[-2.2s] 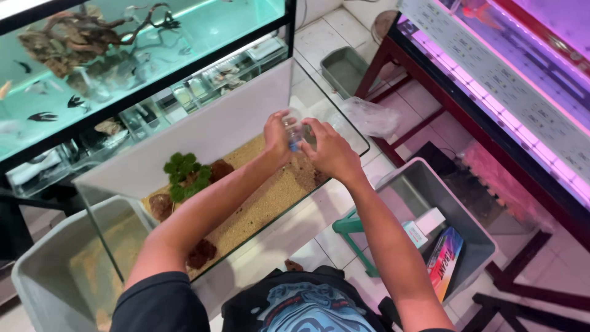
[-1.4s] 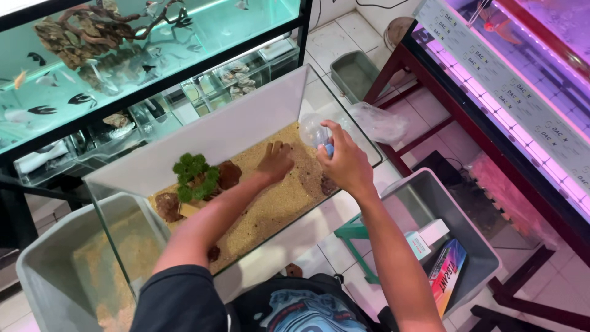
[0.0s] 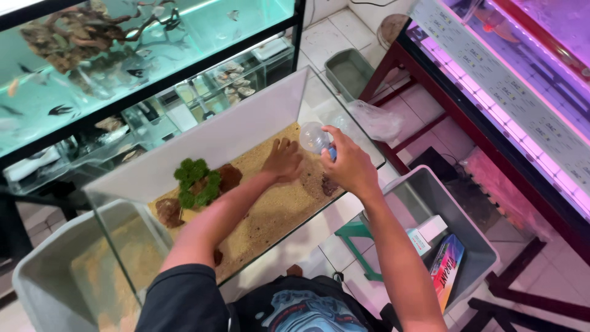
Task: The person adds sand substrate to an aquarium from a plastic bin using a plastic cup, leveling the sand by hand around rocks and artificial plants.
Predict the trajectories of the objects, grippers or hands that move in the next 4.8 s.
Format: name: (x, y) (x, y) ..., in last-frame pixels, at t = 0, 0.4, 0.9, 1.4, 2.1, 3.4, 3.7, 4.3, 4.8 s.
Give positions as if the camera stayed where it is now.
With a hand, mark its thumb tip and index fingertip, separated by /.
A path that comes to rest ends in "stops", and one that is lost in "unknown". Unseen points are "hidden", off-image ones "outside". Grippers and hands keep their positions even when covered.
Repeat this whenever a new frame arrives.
clear plastic scoop cup with blue cap: (317, 140) (317, 142) (185, 187) (37, 298) (46, 280) (318, 145) stops
left hand: (301, 170)/(295, 162) (303, 145)/(292, 155) (165, 183)/(170, 176) (63, 271)/(55, 261) (49, 242)/(55, 236) (299, 199)/(313, 188) (299, 208)/(318, 200) (306, 198)/(327, 194) (306, 212)/(322, 199)
right hand: (325, 153)/(324, 129) (322, 149)/(315, 128) (207, 199)/(189, 183) (64, 315)/(41, 297) (77, 298)/(45, 277) (327, 165)/(320, 141) (329, 163)/(322, 138) stops

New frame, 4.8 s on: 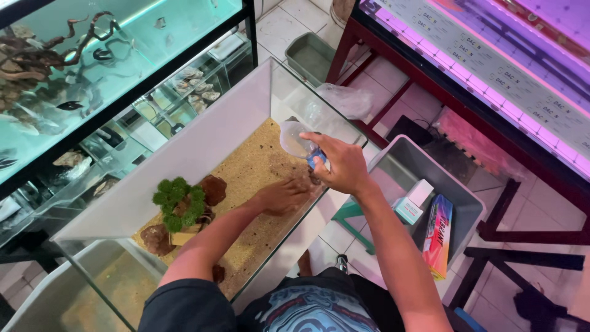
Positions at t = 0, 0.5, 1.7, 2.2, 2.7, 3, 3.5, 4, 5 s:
clear plastic scoop cup with blue cap: (300, 142) (300, 143) (302, 142) (300, 142) (302, 143) (301, 144) (311, 135) stops
left hand: (299, 210)/(312, 194) (278, 172)/(271, 151) (299, 188)/(302, 170) (275, 159)/(270, 136) (301, 195)/(306, 172) (296, 182)/(296, 162) (278, 158)/(274, 133) (294, 162)/(291, 139) (281, 148)/(276, 126)
right hand: (316, 161)/(303, 135) (316, 162)/(304, 138) (317, 160)/(305, 136) (316, 160)/(305, 135) (318, 161)/(306, 138) (317, 162)/(306, 137) (322, 156)/(316, 130) stops

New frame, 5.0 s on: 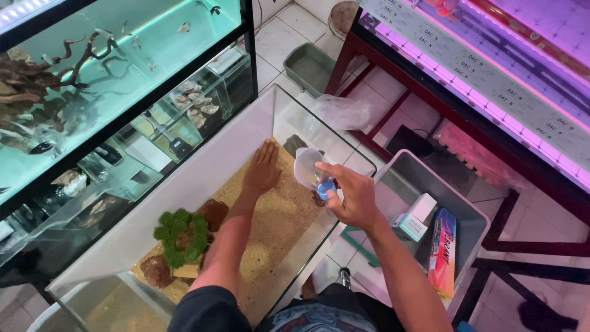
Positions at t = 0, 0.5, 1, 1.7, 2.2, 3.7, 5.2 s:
clear plastic scoop cup with blue cap: (313, 171) (311, 173) (310, 173) (246, 222) outside outside outside
gray plastic bin of sand: (101, 308) (101, 308) (101, 308) (101, 308) (101, 308) outside outside
left hand: (282, 169)/(277, 147) (303, 206)/(307, 185) (287, 239)/(301, 220) (225, 229)/(240, 205) outside outside outside
right hand: (328, 191)/(318, 165) (327, 193)/(318, 166) (324, 191)/(315, 163) (260, 256)/(259, 208) outside outside outside

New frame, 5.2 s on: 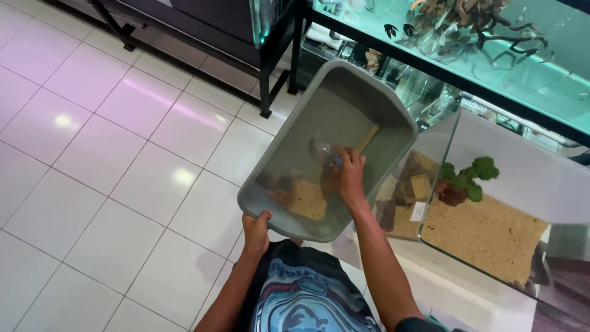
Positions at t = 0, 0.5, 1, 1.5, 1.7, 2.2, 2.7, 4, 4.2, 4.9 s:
clear plastic scoop cup with blue cap: (324, 152) (324, 182) (319, 186) (304, 184) (301, 200) (315, 202) (302, 205) (304, 190) (302, 185) (380, 163)
gray plastic bin of sand: (327, 152) (309, 144) (323, 145) (322, 145) (320, 145) (324, 144) (321, 153) (320, 163) stops
left hand: (271, 213)/(258, 203) (269, 208)/(252, 202) (274, 208)/(258, 199) (273, 205)/(255, 196) (271, 204)/(253, 196) (273, 203)/(255, 194) (276, 204)/(258, 194) (280, 169)/(304, 168) (282, 165)/(301, 166) (365, 128)/(378, 139)
right hand: (334, 166)/(334, 148) (335, 188)/(331, 177) (327, 191)/(331, 186) (314, 186)/(310, 173) (316, 202)/(306, 197) (326, 200)/(324, 198) (320, 208)/(312, 207) (322, 195)/(314, 192) (322, 190)/(316, 180) (389, 189)/(397, 172)

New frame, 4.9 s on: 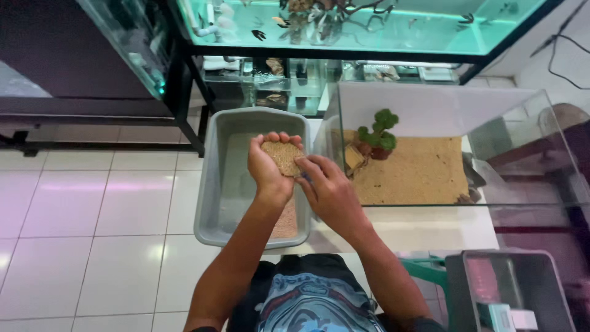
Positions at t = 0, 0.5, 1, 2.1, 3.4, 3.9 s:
clear plastic scoop cup with blue cap: (284, 159) (427, 141) (494, 168) (464, 156) (497, 166) (490, 153)
left hand: (261, 135)/(275, 139) (406, 111)/(425, 115) (477, 139)/(464, 149) (429, 147)/(424, 148) (432, 152)/(426, 153) (429, 152)/(424, 153)
right hand: (297, 178)/(296, 161) (443, 162)/(446, 146) (511, 182)/(503, 174) (481, 168)/(479, 164) (507, 179)/(502, 181) (494, 163)/(492, 162)

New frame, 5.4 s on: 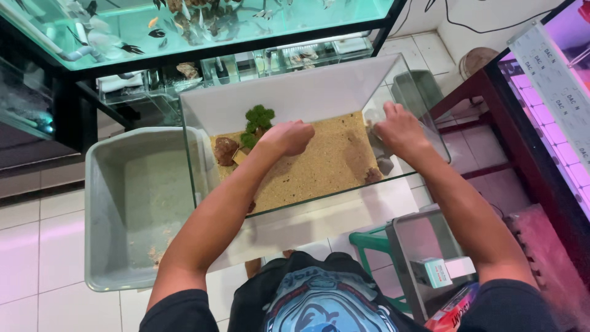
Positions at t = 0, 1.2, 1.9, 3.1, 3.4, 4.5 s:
clear plastic scoop cup with blue cap: (376, 129) (136, 213) (168, 236) (196, 233) (176, 246) (106, 203)
left hand: (300, 143)/(304, 143) (110, 171)/(140, 185) (125, 255)/(128, 240) (133, 255)/(141, 244) (130, 240)/(141, 236) (74, 187)/(98, 175)
right hand: (379, 133)/(384, 134) (156, 229)/(148, 189) (182, 231)/(170, 229) (201, 233)/(209, 228) (189, 232)/(192, 238) (121, 218)/(104, 188)

